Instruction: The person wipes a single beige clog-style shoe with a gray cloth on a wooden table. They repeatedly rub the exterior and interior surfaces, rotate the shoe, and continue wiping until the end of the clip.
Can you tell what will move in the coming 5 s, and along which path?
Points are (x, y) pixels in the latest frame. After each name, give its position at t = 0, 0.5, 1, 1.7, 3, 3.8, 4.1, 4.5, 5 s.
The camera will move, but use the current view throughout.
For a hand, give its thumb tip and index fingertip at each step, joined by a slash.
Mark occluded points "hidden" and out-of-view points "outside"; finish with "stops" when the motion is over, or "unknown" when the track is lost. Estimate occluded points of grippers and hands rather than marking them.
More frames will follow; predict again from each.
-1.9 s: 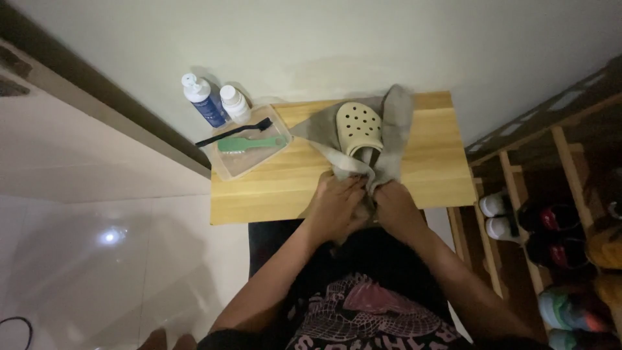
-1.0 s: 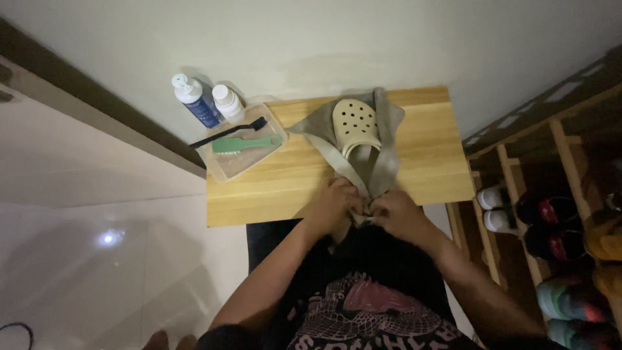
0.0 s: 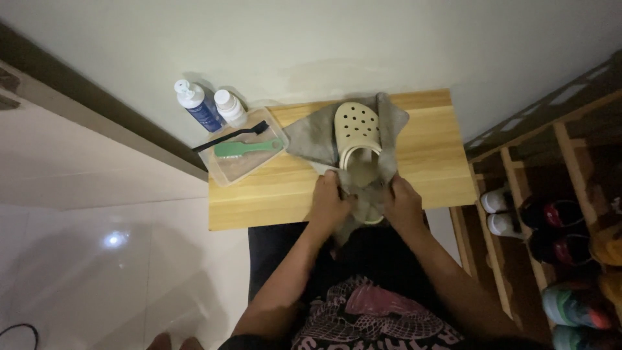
gray cloth: (332, 156) (331, 161) (367, 187) (367, 187) (362, 189) (366, 191) (366, 191) (364, 183) (363, 185)
left hand: (355, 197)/(338, 185) (319, 175)/(324, 169) (357, 168)/(339, 146) (350, 139)/(343, 124) (359, 154)/(361, 146) (355, 152)/(363, 148) (359, 161)/(357, 137) (343, 156)/(346, 160) (355, 160)/(356, 145)
right hand: (386, 183)/(387, 184) (414, 182)/(408, 163) (369, 176)/(375, 157) (369, 159)/(379, 137) (370, 154)/(364, 149) (367, 155)/(372, 161) (367, 161)/(361, 133) (387, 155)/(385, 158) (377, 155)/(378, 162)

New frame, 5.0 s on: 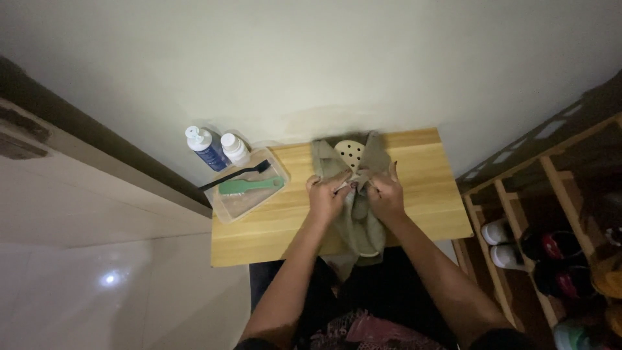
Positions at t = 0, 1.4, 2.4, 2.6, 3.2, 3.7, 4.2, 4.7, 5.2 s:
beige clog shoe: (354, 173) (355, 182) (359, 183) (360, 188) (360, 188) (361, 182) (364, 176) (366, 180) (364, 182)
gray cloth: (359, 212) (357, 214) (361, 214) (399, 194) (397, 198) (397, 195) (323, 188) stops
left hand: (350, 188)/(351, 174) (350, 202)/(339, 188) (337, 209)/(337, 209) (313, 209)/(304, 198) (343, 251)/(344, 246) (359, 231)/(361, 230) (362, 232)/(353, 203) (363, 236)/(355, 203) (368, 241)/(362, 213)
right hand: (370, 183)/(371, 190) (388, 202)/(387, 188) (390, 211)/(387, 203) (423, 209)/(424, 203) (429, 231)/(427, 248) (442, 224)/(448, 234) (364, 227)/(364, 209) (378, 254)/(377, 220) (383, 238)/(375, 226)

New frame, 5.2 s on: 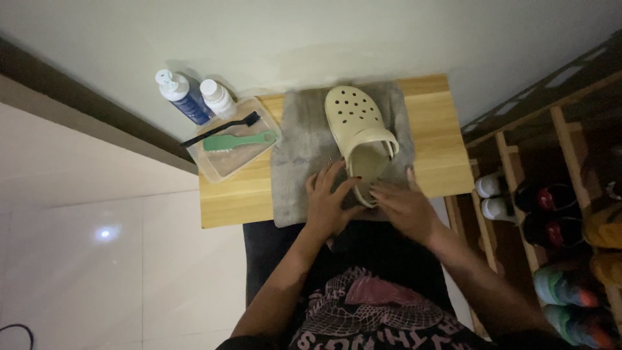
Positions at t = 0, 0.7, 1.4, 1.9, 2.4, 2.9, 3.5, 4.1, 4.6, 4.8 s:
left hand: (363, 206)/(358, 177) (360, 200)/(360, 191) (363, 200)/(358, 193) (361, 184)/(357, 162) (375, 146)/(375, 133) (383, 161)/(369, 125) (381, 172)/(372, 129) (374, 170)/(369, 130) (372, 173)/(368, 132) (372, 177)/(369, 132)
right hand: (379, 203)/(371, 191) (375, 216)/(376, 183) (415, 177)/(422, 168) (426, 148)/(429, 142) (430, 102)/(432, 94) (394, 92)/(397, 91) (362, 94)/(358, 82) (362, 97)/(351, 94) (356, 106)/(356, 100) (383, 93)/(379, 85)

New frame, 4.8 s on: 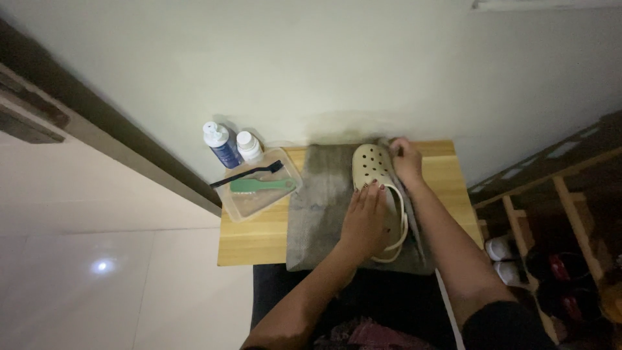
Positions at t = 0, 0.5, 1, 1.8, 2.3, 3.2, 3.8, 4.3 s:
right hand: (395, 154)/(392, 147) (395, 157)/(394, 152) (400, 162)/(401, 158) (396, 190)/(395, 190) (417, 214)/(411, 206) (424, 171)/(430, 177) (408, 191)/(403, 183) (387, 177)/(377, 169)

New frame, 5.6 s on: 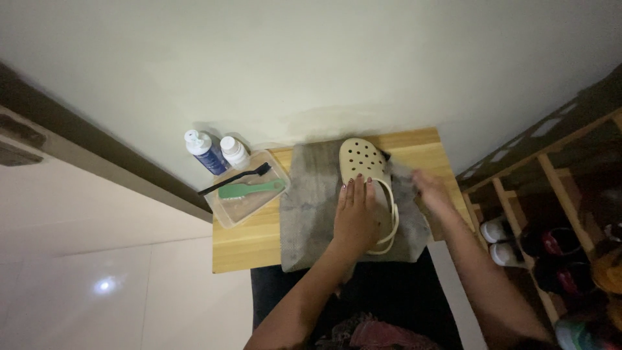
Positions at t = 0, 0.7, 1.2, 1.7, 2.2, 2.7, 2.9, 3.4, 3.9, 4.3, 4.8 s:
beige clog shoe: (369, 192) (370, 193) (361, 194) (361, 194) (361, 195) (366, 198) (366, 199) (366, 206) (364, 201) stops
gray cloth: (315, 202) (314, 205) (320, 211) (319, 210) (329, 221) (332, 221) (331, 221) (333, 227) (329, 220) (328, 225) (329, 228)
left hand: (376, 223)/(370, 182) (377, 224)/(370, 182) (308, 170)/(303, 159) (288, 163)/(287, 159) (342, 176)/(350, 159) (344, 177)/(350, 169) (339, 166)/(344, 151) (346, 160)/(341, 158) (327, 170)/(320, 159) (339, 183)/(330, 171) (349, 173)/(350, 162)
right hand: (415, 174)/(413, 169) (384, 177)/(381, 168) (397, 191)/(391, 185) (424, 183)/(423, 179) (410, 172)/(415, 160) (361, 167)/(375, 151) (357, 163)/(376, 146) (367, 156)/(368, 152) (378, 159)/(380, 153) (372, 165)/(370, 159) (371, 163)/(366, 155)

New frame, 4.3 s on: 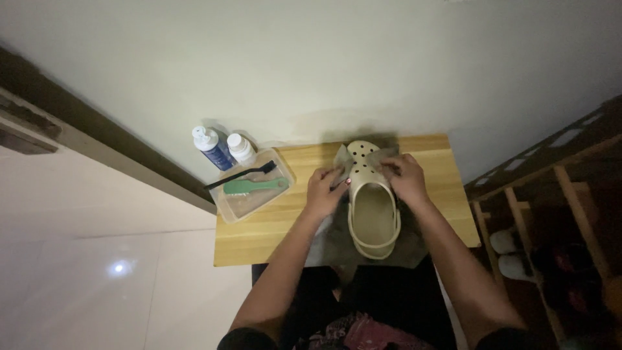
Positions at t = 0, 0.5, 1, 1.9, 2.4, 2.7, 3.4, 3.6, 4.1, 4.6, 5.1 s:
gray cloth: (336, 224) (336, 227) (336, 218) (337, 215) (337, 222) (336, 215) (341, 221) (342, 220) (342, 228) (340, 234) (340, 237)
left hand: (349, 183)/(341, 170) (360, 173)/(361, 163) (328, 170)/(331, 157) (323, 174)/(334, 161) (348, 167)/(356, 151) (338, 153)/(341, 162) (349, 173)/(361, 161) (348, 179)/(359, 167) (349, 187)/(362, 168) (342, 203)/(357, 179) (341, 205)/(353, 182)
right hand: (384, 167)/(383, 160) (383, 164)/(378, 156) (400, 163)/(384, 150) (405, 165)/(396, 158) (386, 159)/(374, 146) (399, 157)/(390, 149) (396, 168)/(385, 161) (406, 181)/(389, 172) (399, 185)/(388, 175) (400, 192)/(388, 182) (401, 195)/(391, 184)

